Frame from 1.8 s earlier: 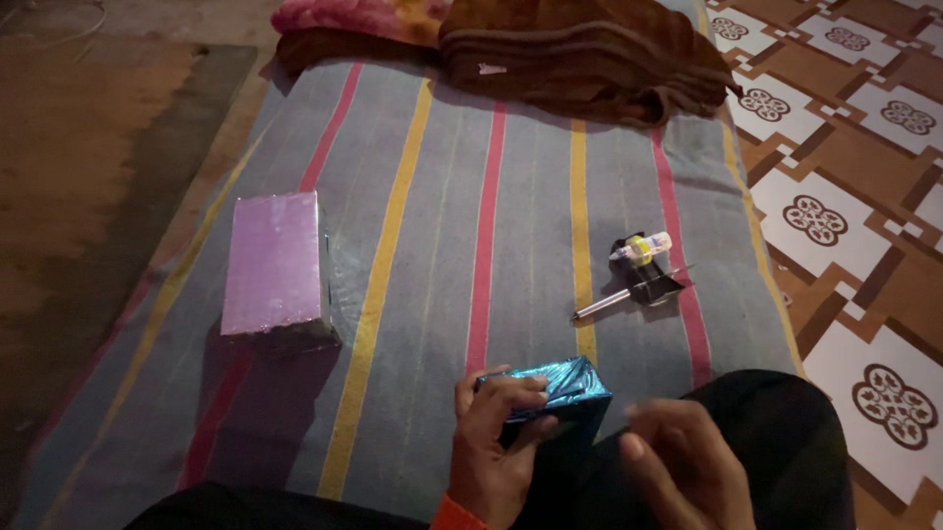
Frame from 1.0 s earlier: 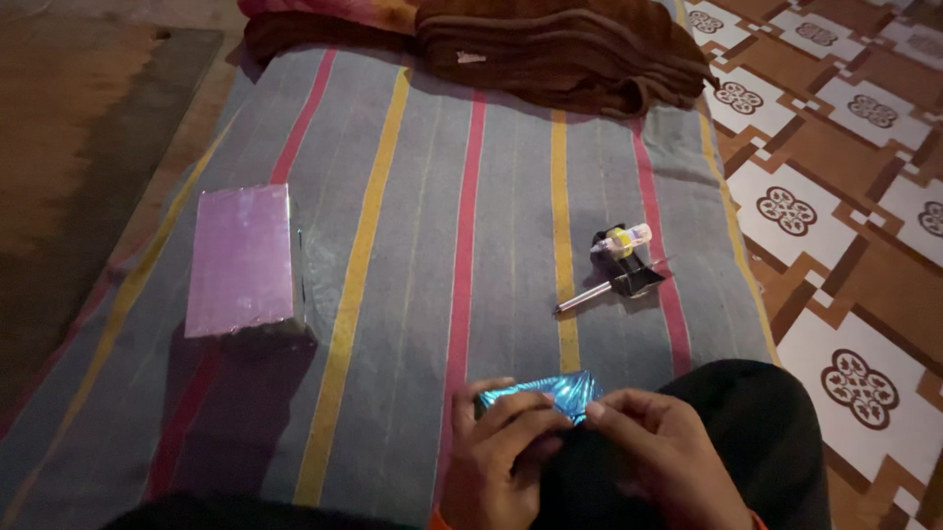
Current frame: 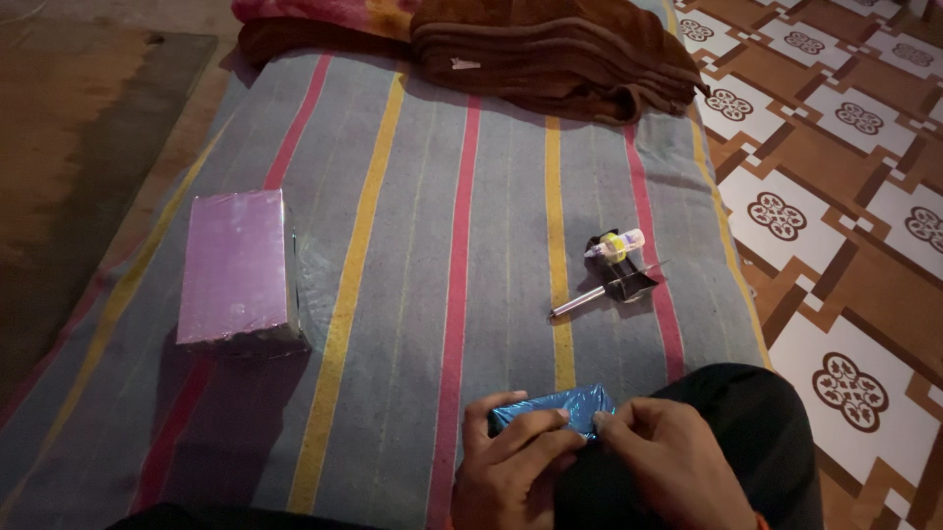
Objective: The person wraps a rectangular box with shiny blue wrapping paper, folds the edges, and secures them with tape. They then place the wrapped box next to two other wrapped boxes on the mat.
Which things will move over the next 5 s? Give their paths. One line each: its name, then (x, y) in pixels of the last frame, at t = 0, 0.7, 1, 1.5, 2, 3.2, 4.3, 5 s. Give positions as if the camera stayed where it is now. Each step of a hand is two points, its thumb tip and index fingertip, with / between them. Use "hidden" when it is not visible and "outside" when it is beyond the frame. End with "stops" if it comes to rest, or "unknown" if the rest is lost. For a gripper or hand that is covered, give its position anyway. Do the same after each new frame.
left hand: (572, 455)/(577, 440) (558, 446)/(565, 432) (559, 446)/(565, 432) (553, 443)/(559, 427) (554, 432)/(559, 426) (566, 468)/(559, 428) (559, 442)/(547, 436) (553, 457)/(529, 397)
right hand: (593, 411)/(616, 453) (601, 430)/(604, 446) (604, 430)/(602, 447) (598, 433)/(598, 452) (595, 441)/(593, 452) (625, 500)/(623, 447) (601, 480)/(610, 435) (605, 454)/(603, 433)

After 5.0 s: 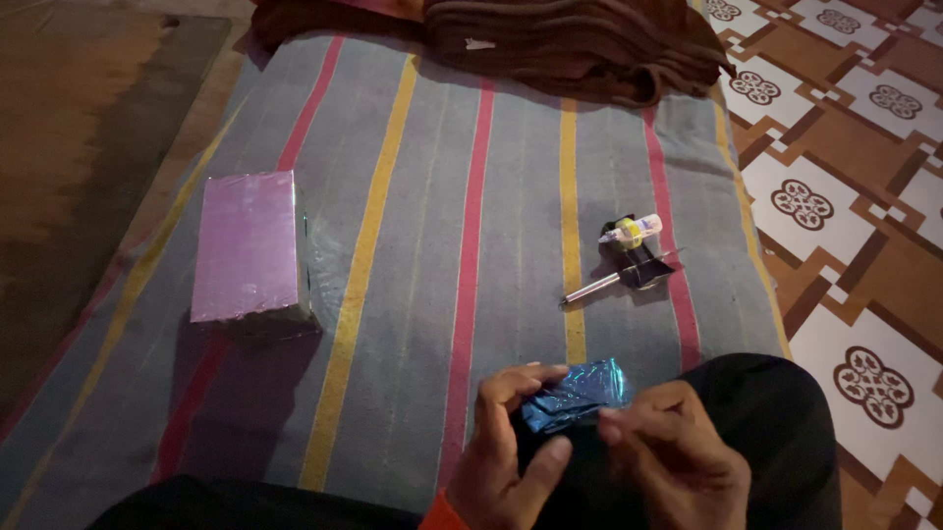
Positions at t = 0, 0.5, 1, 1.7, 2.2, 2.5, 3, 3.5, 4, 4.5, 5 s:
shiny blue wrapped box: (572, 399) (563, 391) (564, 387) (564, 386) (566, 393) (571, 392) (567, 391) (565, 384) (570, 389) (545, 372) (506, 380)
left hand: (559, 441)/(535, 380) (557, 420)/(544, 395) (560, 425)/(538, 393) (561, 428)/(539, 390) (562, 433)/(539, 386) (564, 437)/(542, 388) (559, 435)/(550, 394) (542, 433)/(542, 389) (537, 437)/(539, 391) (505, 420)/(507, 370) (477, 355)/(466, 335)
right hand: (611, 439)/(610, 417) (606, 418)/(596, 395) (574, 432)/(564, 413) (571, 436)/(565, 422) (576, 441)/(573, 425) (585, 450)/(576, 423) (570, 450)/(569, 432) (554, 441)/(554, 422) (557, 445)/(557, 429) (522, 421)/(517, 403) (541, 382)/(567, 323)

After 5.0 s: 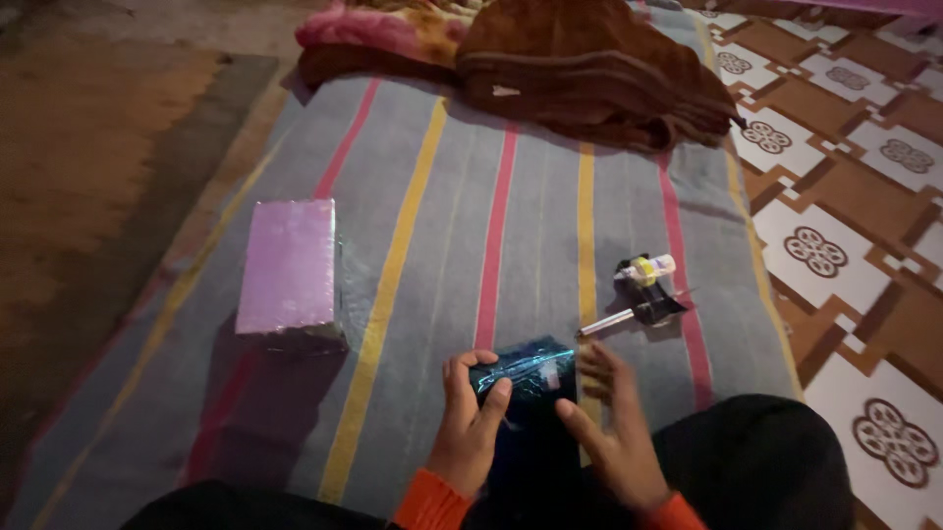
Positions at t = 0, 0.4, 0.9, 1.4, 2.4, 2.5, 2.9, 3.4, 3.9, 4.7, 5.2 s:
shiny blue wrapped box: (530, 405) (514, 391) (511, 386) (528, 360) (545, 344) (542, 338) (504, 318) (489, 305) (475, 307) (516, 290) (493, 299)
left hand: (504, 379)/(493, 360) (472, 319)/(447, 301) (444, 314)/(448, 320) (476, 329)/(494, 340) (538, 405)/(512, 338) (520, 404)/(512, 336) (461, 377)/(478, 312) (421, 297)/(418, 278) (416, 296)/(410, 277) (459, 310)/(459, 306) (437, 300)/(444, 302)
right hand: (564, 409)/(589, 353) (526, 364)/(516, 359) (541, 342)/(514, 351) (568, 315)/(543, 340) (586, 335)/(589, 310) (609, 328)/(582, 314) (575, 323)/(545, 322) (554, 309)/(550, 272) (527, 304)/(541, 273) (531, 315)/(525, 293) (554, 296)/(549, 297)

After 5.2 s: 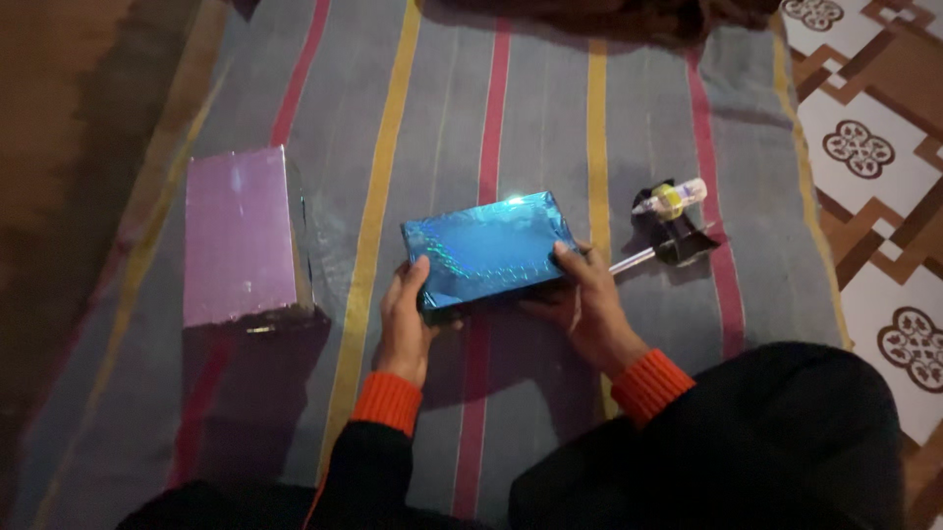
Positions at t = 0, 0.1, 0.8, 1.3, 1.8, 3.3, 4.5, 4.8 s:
shiny blue wrapped box: (489, 252) (489, 257) (472, 272) (508, 287) (543, 308) (534, 342) (507, 317) (507, 304)
left hand: (421, 259)/(432, 258) (414, 256)/(433, 252) (355, 266)/(423, 236) (454, 286)/(485, 236) (517, 313)/(524, 251) (487, 305)/(502, 263) (476, 275)/(467, 316) (295, 245)/(289, 245)
right hand: (562, 244)/(556, 243) (563, 243)/(563, 252) (548, 272)/(544, 276) (583, 270)/(529, 266) (594, 288)/(551, 269) (572, 264)/(542, 262) (539, 288)/(508, 315) (555, 278)/(542, 286)

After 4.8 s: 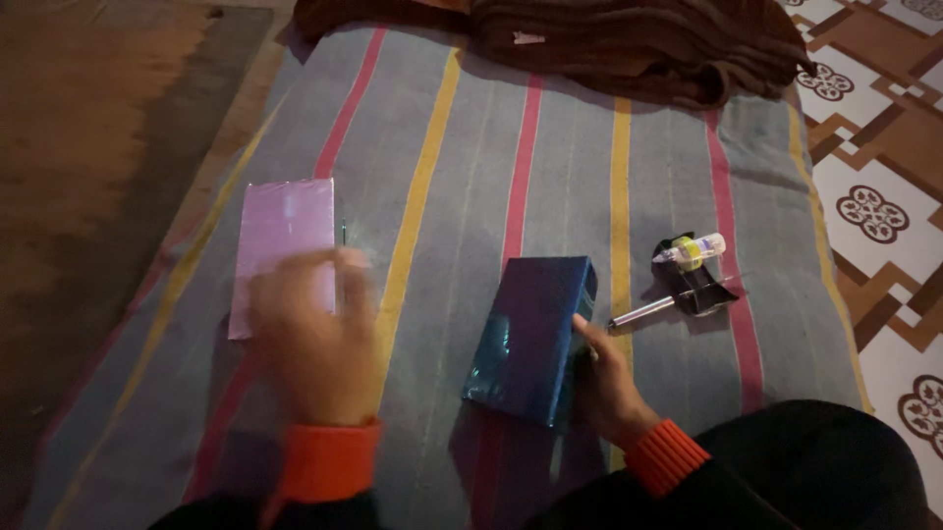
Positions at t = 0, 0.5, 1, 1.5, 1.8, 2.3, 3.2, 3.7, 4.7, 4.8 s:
shiny blue wrapped box: (532, 340) (537, 344) (545, 343) (600, 329) (598, 342) (594, 346) (629, 325) (621, 334) (614, 340) (615, 339)
shiny pink wrapped box: (286, 247) (307, 253) (433, 296) (494, 335) (539, 350) stops
wrinkled pink wrapped box: (324, 336) (324, 336) (324, 336) (324, 336) (324, 336) (334, 273) (456, 320) (430, 318) (432, 342) (439, 343)
left hand: (349, 273)/(342, 272) (292, 276)/(280, 309) (433, 317)/(389, 307) (460, 342)/(455, 337) (449, 330)/(426, 331) (387, 316)/(284, 277) (494, 375)/(402, 328) (404, 341)/(415, 352) (400, 337)/(398, 315) (406, 343)/(398, 324)
right hand: (582, 319)/(566, 325) (592, 324)/(574, 342) (597, 317)/(572, 349) (646, 296)/(610, 308) (640, 308)/(606, 323) (632, 315)/(612, 330) (659, 289)/(640, 306) (658, 296)/(654, 290) (613, 321)/(663, 275) (615, 319)/(662, 272)

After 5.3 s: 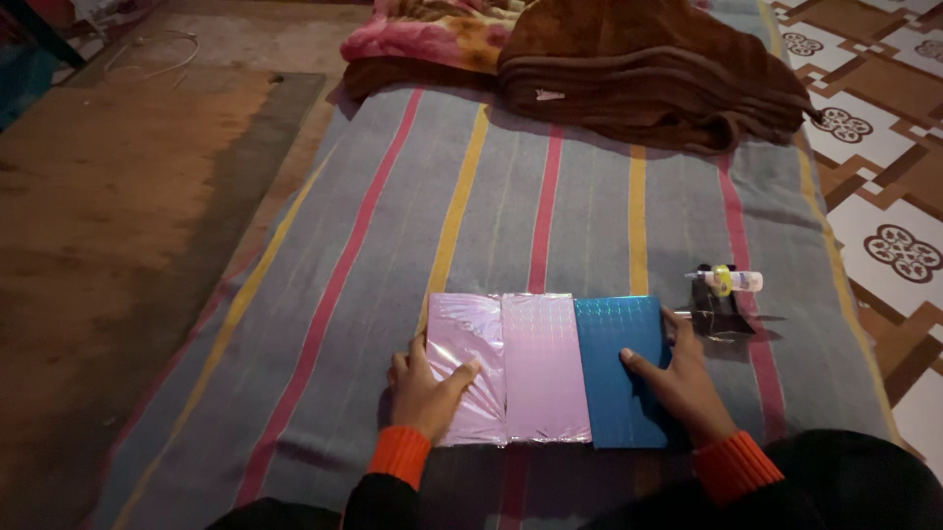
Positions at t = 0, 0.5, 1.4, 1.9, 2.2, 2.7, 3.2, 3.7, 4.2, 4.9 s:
shiny blue wrapped box: (625, 371) (620, 376) (617, 378) (618, 379) (618, 380) (623, 378) (622, 363) (636, 340) (630, 340) (642, 342)
shiny pink wrapped box: (545, 368) (545, 368) (545, 368) (545, 368) (545, 368) (544, 376) (543, 359) (544, 343) stops
wrinkled pink wrapped box: (467, 368) (462, 374) (437, 370) (460, 377) (458, 378) (463, 376) (461, 357) (453, 344) (448, 343) (437, 343)
left hand: (474, 368)/(416, 335) (512, 393)/(440, 321) (381, 347)/(387, 345) (432, 352)/(416, 346) (433, 354)/(417, 346) (444, 352)/(422, 342) (441, 336)/(423, 315) (430, 325)/(412, 294) (412, 334)/(409, 297) (409, 378)/(404, 369)
right hand: (624, 354)/(667, 311) (581, 382)/(646, 318) (582, 384)/(645, 322) (579, 403)/(645, 319) (599, 386)/(657, 327) (638, 348)/(660, 347) (647, 338)/(645, 329) (665, 323)/(666, 294) (665, 324)/(668, 292) (690, 347)/(662, 306)

